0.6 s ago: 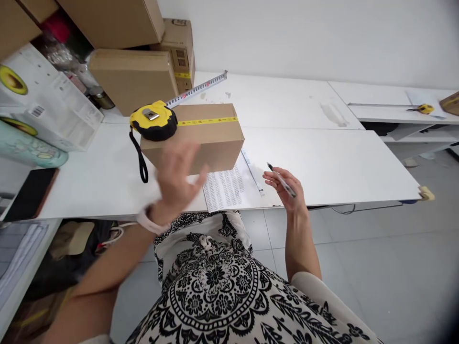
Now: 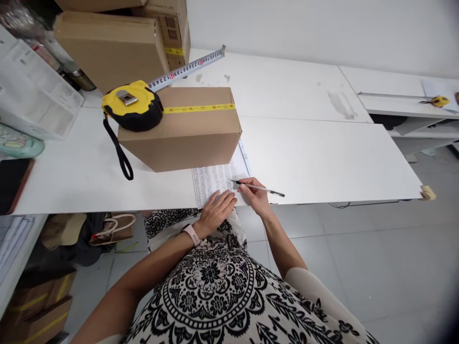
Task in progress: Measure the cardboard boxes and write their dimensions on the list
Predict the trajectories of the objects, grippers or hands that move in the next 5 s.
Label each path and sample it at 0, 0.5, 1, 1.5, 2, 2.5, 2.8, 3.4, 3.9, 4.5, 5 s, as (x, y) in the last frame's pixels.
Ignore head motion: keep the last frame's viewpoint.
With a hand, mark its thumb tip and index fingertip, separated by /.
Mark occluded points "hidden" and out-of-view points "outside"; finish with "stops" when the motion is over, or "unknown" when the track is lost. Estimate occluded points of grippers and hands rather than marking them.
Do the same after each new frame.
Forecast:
black and white pen: (259, 187) (258, 186) (252, 182) (249, 183) (251, 183) (251, 183) (252, 183) (257, 185) stops
right hand: (241, 184)/(241, 183) (241, 184)/(245, 187) (237, 184)/(245, 191) (236, 186)/(244, 192) (238, 186)/(244, 192) stops

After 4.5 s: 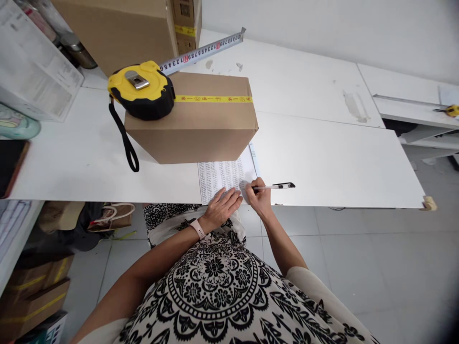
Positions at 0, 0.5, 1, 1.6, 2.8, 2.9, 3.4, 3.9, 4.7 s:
yellow and black tape measure: (142, 91) (142, 91) (142, 91) (142, 91) (147, 91) (143, 87) (53, 135) (30, 198) (71, 172)
cardboard box with yellow tape: (194, 117) (194, 117) (194, 117) (194, 117) (194, 117) (194, 117) (197, 122) (190, 158) (190, 159)
black and white pen: (270, 186) (272, 187) (271, 187) (271, 187) (264, 179) (265, 179) (278, 178) stops
left hand: (235, 204)/(242, 198) (235, 204)/(242, 198) (235, 204)/(243, 199) (234, 204)/(242, 199) (168, 108)/(117, 59) (164, 105)/(112, 59) outside/(16, 111) outside (46, 165)/(55, 161)
right hand: (246, 184)/(253, 191) (248, 183)/(254, 191) (248, 183)/(254, 191) (248, 183)/(254, 190) (274, 172)/(271, 157) (274, 172)/(272, 157) (247, 142)/(247, 120) (221, 193)/(220, 186) (263, 149)/(258, 129)

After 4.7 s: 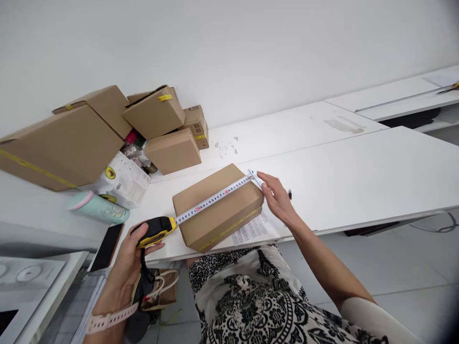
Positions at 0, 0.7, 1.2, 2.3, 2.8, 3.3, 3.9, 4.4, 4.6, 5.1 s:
yellow and black tape measure: (153, 231) (155, 238) (156, 238) (143, 244) (202, 273) (228, 264) (243, 267) (221, 275) (172, 263) (153, 230)
cardboard box with yellow tape: (218, 207) (218, 207) (218, 207) (214, 207) (209, 200) (209, 200) (209, 200) (209, 200) (209, 200) (214, 194)
left hand: (149, 225)/(150, 224) (149, 232)/(153, 232) (146, 231)/(154, 231) (118, 244)/(141, 230) (187, 268)/(206, 257) (216, 262)/(238, 259) (245, 269)/(246, 253) (216, 294)/(213, 246) (174, 277)/(169, 245) (135, 242)/(149, 215)
right hand: (263, 185)/(255, 174) (246, 183)/(237, 177) (245, 184)/(236, 178) (231, 226)/(222, 206) (225, 176)/(220, 175) unknown

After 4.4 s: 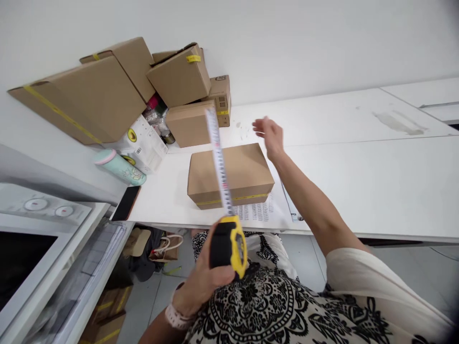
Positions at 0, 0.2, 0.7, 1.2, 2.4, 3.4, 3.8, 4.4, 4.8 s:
yellow and black tape measure: (229, 247) (183, 227) (169, 195) (235, 241) (263, 253) (189, 192) (189, 168) (217, 160) (213, 161)
cardboard box with yellow tape: (229, 176) (229, 176) (235, 171) (236, 171) (236, 171) (231, 158) (237, 165) stops
black and white pen: (301, 216) (301, 216) (301, 216) (301, 216) (301, 216) (301, 216) (301, 216) (317, 195) (299, 201)
left hand: (230, 263)/(227, 221) (187, 240)/(183, 211) (156, 201)/(169, 179) (231, 235)/(243, 221) (274, 265)/(262, 218) (194, 194)/(188, 179) (206, 177)/(183, 149) (232, 168)/(221, 149) (276, 236)/(275, 218)
right hand: (261, 118)/(254, 128) (290, 148)/(277, 156) (274, 165)/(274, 147) (267, 130)/(260, 126) (238, 136)/(242, 139) (266, 176)/(274, 149) (302, 185)/(308, 183) (313, 193)/(304, 189) (297, 205)/(287, 200)

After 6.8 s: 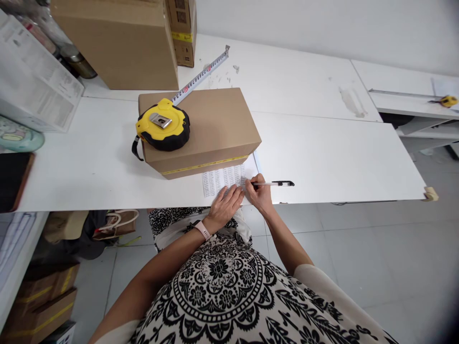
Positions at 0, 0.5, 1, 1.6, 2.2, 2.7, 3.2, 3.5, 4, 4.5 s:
left hand: (239, 205)/(244, 193) (239, 205)/(245, 193) (240, 205)/(244, 193) (239, 205)/(244, 193) (240, 204)/(244, 193) (240, 205)/(244, 193) (239, 205)/(244, 193) (239, 205)/(244, 193) (242, 207)/(243, 194) (182, 142)/(134, 105)
right hand: (246, 180)/(252, 186) (245, 180)/(252, 186) (247, 180)/(252, 186) (247, 180)/(253, 186) (246, 179)/(253, 186) (248, 179)/(254, 186) (248, 179)/(255, 185) (249, 179)/(255, 185) (266, 171)/(263, 169) (276, 171)/(270, 158)

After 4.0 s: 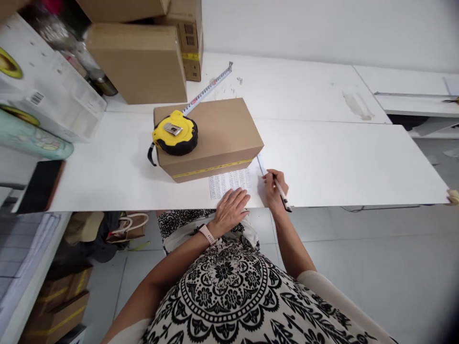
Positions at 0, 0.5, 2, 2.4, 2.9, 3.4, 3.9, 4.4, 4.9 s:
yellow and black tape measure: (176, 133) (174, 135) (129, 131) (124, 132) (118, 137) (104, 143) (99, 154) (228, 231) (254, 217)
black and white pen: (280, 190) (274, 182) (296, 200) stops
left hand: (248, 209)/(249, 197) (192, 147)/(153, 117) (109, 108)/(126, 119) (102, 112)/(122, 124) (89, 114)/(110, 127) (72, 122)/(93, 133) (55, 137)/(84, 143) (226, 282)/(236, 221) (264, 246)/(254, 210)
right hand: (271, 174)/(268, 173) (281, 174)/(275, 162) (243, 132)/(256, 104) (233, 133)/(239, 108) (232, 135)/(233, 114) (231, 135)/(233, 115) (243, 123)/(244, 101) (222, 90)/(211, 84) (203, 103)/(196, 102)

